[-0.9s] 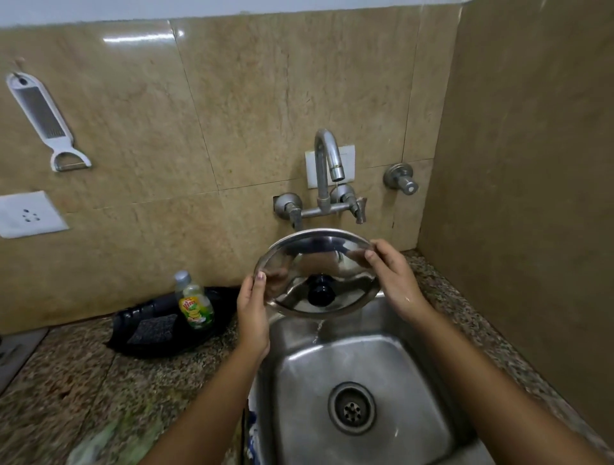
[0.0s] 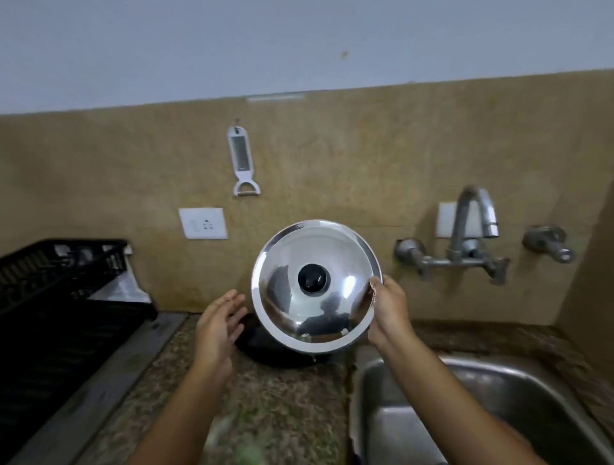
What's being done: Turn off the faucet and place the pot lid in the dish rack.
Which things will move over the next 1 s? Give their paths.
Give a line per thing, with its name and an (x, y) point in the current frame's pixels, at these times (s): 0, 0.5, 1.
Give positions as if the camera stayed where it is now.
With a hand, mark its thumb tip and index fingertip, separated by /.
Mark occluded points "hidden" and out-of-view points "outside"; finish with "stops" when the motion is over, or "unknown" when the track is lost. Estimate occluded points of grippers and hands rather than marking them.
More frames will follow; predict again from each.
steel pot lid with black knob: (316, 285) (132, 236) (76, 215)
left hand: (232, 299)/(238, 290) (17, 266)/(33, 262) outside
right hand: (372, 281)/(362, 279) (175, 238)/(168, 224) (106, 207)/(102, 202)

